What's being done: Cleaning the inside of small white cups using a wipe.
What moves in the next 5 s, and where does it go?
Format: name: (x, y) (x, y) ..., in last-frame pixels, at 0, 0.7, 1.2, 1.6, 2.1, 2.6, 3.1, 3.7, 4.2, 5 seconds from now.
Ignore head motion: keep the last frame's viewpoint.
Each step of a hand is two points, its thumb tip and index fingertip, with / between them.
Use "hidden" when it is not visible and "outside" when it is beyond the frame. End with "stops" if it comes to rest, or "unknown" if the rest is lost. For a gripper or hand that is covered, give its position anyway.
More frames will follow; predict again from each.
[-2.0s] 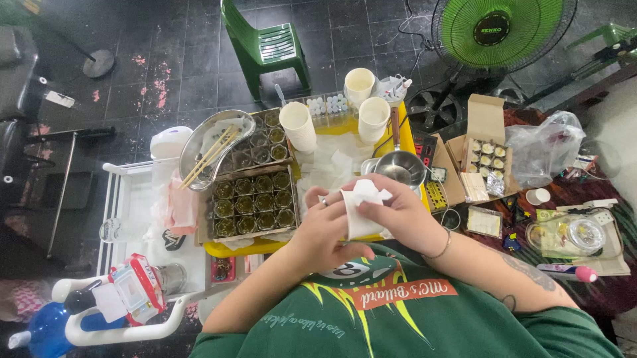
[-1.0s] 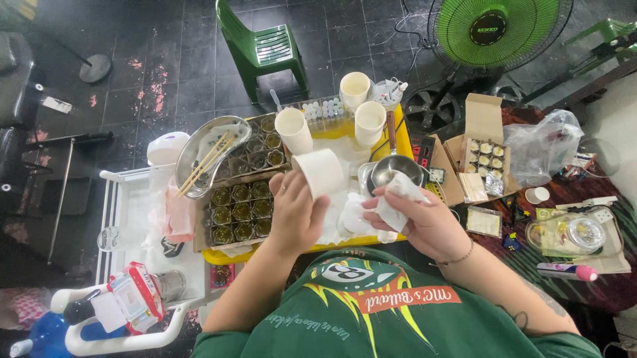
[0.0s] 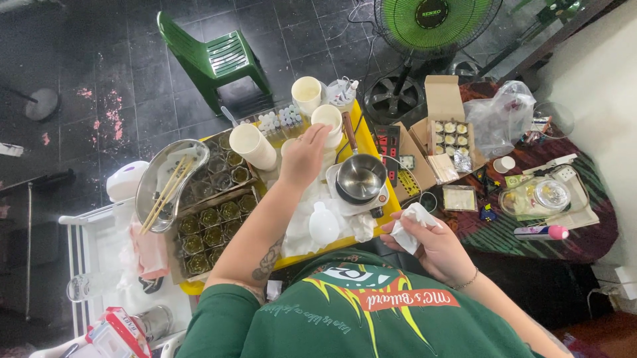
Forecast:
white wipe: (413, 227) (416, 227) (407, 214) (336, 211) hidden hidden hidden hidden hidden hidden
small white paper cup: (326, 119) (319, 119) (303, 147) (313, 198) (316, 224) (321, 228) (305, 226) (325, 238) (334, 247) (342, 242)
left hand: (322, 145)/(329, 128) (331, 142)/(321, 136) (301, 154)/(307, 144) (315, 217)/(317, 206) (320, 253)/(327, 250) (323, 251)/(326, 248) (318, 245)/(308, 234) (312, 254)/(313, 248) (336, 272)/(333, 250) (330, 265)/(326, 257)
right hand: (409, 219)/(396, 217) (411, 220)/(398, 217) (399, 216)/(390, 208) (348, 203)/(314, 183) (317, 188)/(296, 197) (330, 212)/(307, 197) (312, 226)/(313, 219) (333, 192)/(318, 207) (342, 209)/(328, 219) (357, 203)/(346, 209)

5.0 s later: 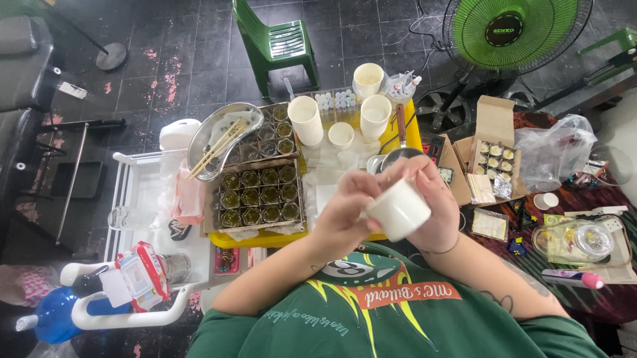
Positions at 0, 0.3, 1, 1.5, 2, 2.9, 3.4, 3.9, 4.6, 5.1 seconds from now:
small white paper cup: (399, 210) (370, 194) (346, 205) (344, 206) (343, 206) (342, 207) (356, 199) (347, 200) (350, 215) (353, 209)
left hand: (382, 229)/(380, 221) (359, 202)/(363, 170) (344, 204)/(350, 182) (355, 233)/(342, 190) (332, 184)/(353, 185) (335, 214)/(347, 183) (375, 244)/(342, 175) (340, 210)/(332, 174) (334, 202)/(356, 193) (371, 230)/(343, 187)
right hand: (422, 175)/(410, 178) (387, 203)/(391, 189) (372, 233)/(354, 216) (367, 237)/(347, 217) (367, 228)/(339, 218) (371, 233)/(358, 222) (367, 216)/(360, 202) (374, 227)/(352, 215) (372, 242)/(363, 236) (372, 238)/(361, 223)

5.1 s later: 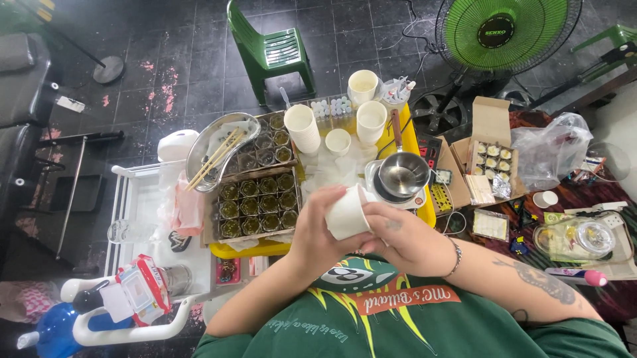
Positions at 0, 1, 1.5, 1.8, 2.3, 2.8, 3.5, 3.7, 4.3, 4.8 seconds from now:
white wipe: hidden (430, 230) (439, 236) (436, 235) (438, 236) (437, 229) hidden hidden hidden (409, 204)
small white paper cup: (348, 214) (341, 137) (342, 133) (341, 135) stops
small white paper cup: (371, 116) (371, 116) (371, 116) (371, 116) (371, 116) (363, 99) (370, 168) (386, 185) (371, 176) (383, 208)
left hand: (368, 234)/(339, 192) (351, 149)/(334, 142) (351, 147)/(337, 136) (368, 142)/(360, 123) (376, 132)/(373, 132) (364, 107)/(357, 110) (374, 192)/(378, 184) (377, 207)/(382, 201) (367, 201)/(375, 197) (369, 236)/(370, 217)
right hand: (370, 242)/(358, 227) (442, 239)/(433, 224) (449, 244)/(444, 228) (447, 243)/(440, 228) (449, 245)/(442, 229) (449, 234)/(443, 221) (387, 174)/(382, 156) (409, 165)/(373, 156) (378, 193)/(376, 174) (378, 221)/(372, 181)

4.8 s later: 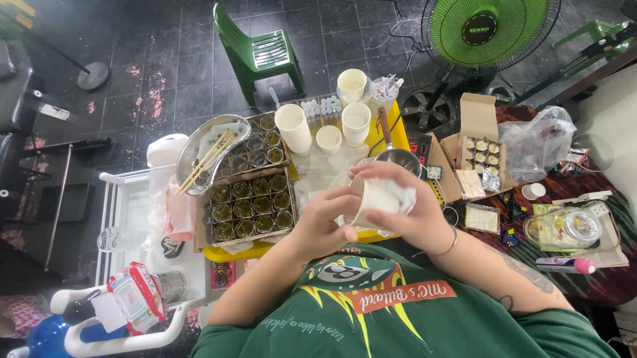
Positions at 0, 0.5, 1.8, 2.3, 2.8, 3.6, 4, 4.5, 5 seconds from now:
white wipe: (401, 198) (405, 198) (370, 218) (373, 218) (427, 197) (362, 204) (358, 200) (371, 229) (371, 208)
small white paper cup: (375, 203) (374, 207) (342, 170) (342, 169) (339, 194) (339, 214) (333, 216) (338, 214) (334, 212)
white plastic squeeze bottle: hidden hidden (352, 214) (357, 210) (364, 210) hidden hidden hidden hidden
left hand: (363, 232)/(363, 212) (363, 233)/(368, 230) (344, 184)/(346, 159) (345, 185)/(342, 156) (352, 214)/(326, 175) (361, 244)/(350, 229) (315, 185)/(333, 187) (340, 235)/(334, 213) (318, 183)/(333, 187)
right hand: (371, 216)/(364, 177) (391, 211)/(366, 175) (346, 236)/(347, 195) (349, 232)/(352, 186) (404, 194)/(418, 180) (365, 228)/(347, 222) (354, 233)/(327, 230) (355, 246)/(337, 222) (350, 238)/(341, 232)

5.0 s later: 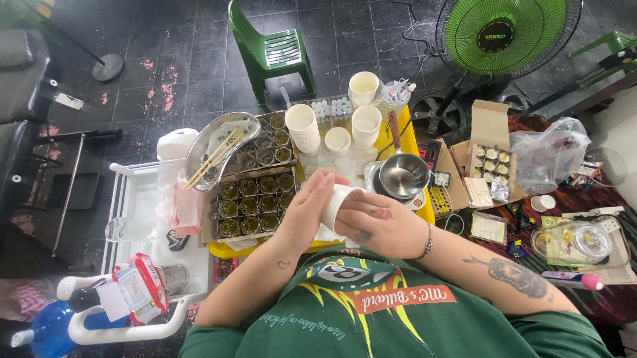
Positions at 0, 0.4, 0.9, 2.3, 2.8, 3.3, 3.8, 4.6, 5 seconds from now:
white wipe: (377, 206) (378, 192) (379, 211) (362, 240) (360, 225) (386, 205) (368, 237) (423, 200) (428, 209)
small white paper cup: (339, 208) (347, 185) (349, 186) (340, 209) (340, 192) (357, 188) (348, 203) (342, 139) (351, 134)
left hand: (325, 179)/(339, 183) (365, 209)/(333, 169) (353, 213)/(354, 181) (329, 194)/(346, 187) (345, 211)/(328, 172) (364, 209)/(335, 167) (331, 184)/(355, 200) (348, 153)/(330, 129) (357, 146)/(344, 115)
right hand: (355, 235)/(346, 228) (361, 200)/(349, 189) (357, 215)/(355, 205) (362, 236)/(352, 228) (359, 225)/(350, 210) (364, 207)/(360, 194) (370, 220)/(350, 214) (425, 194)/(417, 199) (431, 202)/(422, 208)

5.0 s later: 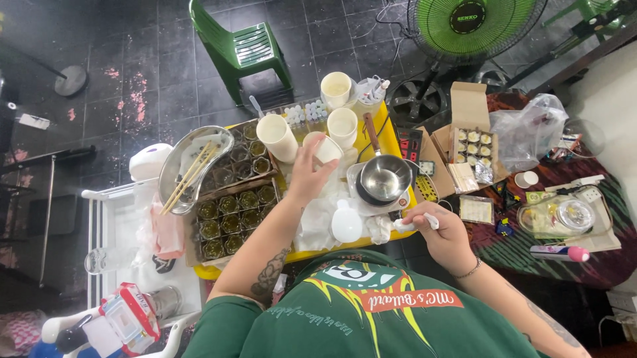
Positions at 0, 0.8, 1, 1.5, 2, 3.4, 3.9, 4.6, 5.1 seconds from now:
white wipe: (413, 224) (412, 227) (414, 228) (419, 226) (429, 233) (422, 229) (421, 231) (374, 233) hidden
small white paper cup: (327, 151) (324, 159) (322, 156) (324, 147) (319, 132) (313, 142) stops
small white paper cup: (342, 123) (342, 123) (342, 123) (342, 123) (342, 123) (345, 124) (339, 122) (317, 175) (325, 184)
left hand: (335, 162)/(318, 132) (330, 172)/(328, 144) (324, 167)/(316, 136) (334, 163)/(311, 142) (321, 147)/(299, 125) (340, 145)/(349, 137) (350, 141)/(339, 136) (317, 190)/(308, 163) (319, 196)/(328, 180)
right hand: (415, 218)/(407, 223) (417, 220)/(407, 228) (420, 217)/(409, 228) (430, 213)/(417, 222) (440, 220)/(428, 230) (434, 216)/(421, 226) (432, 217)/(420, 227) (358, 254)/(362, 193) (336, 246)/(335, 200)

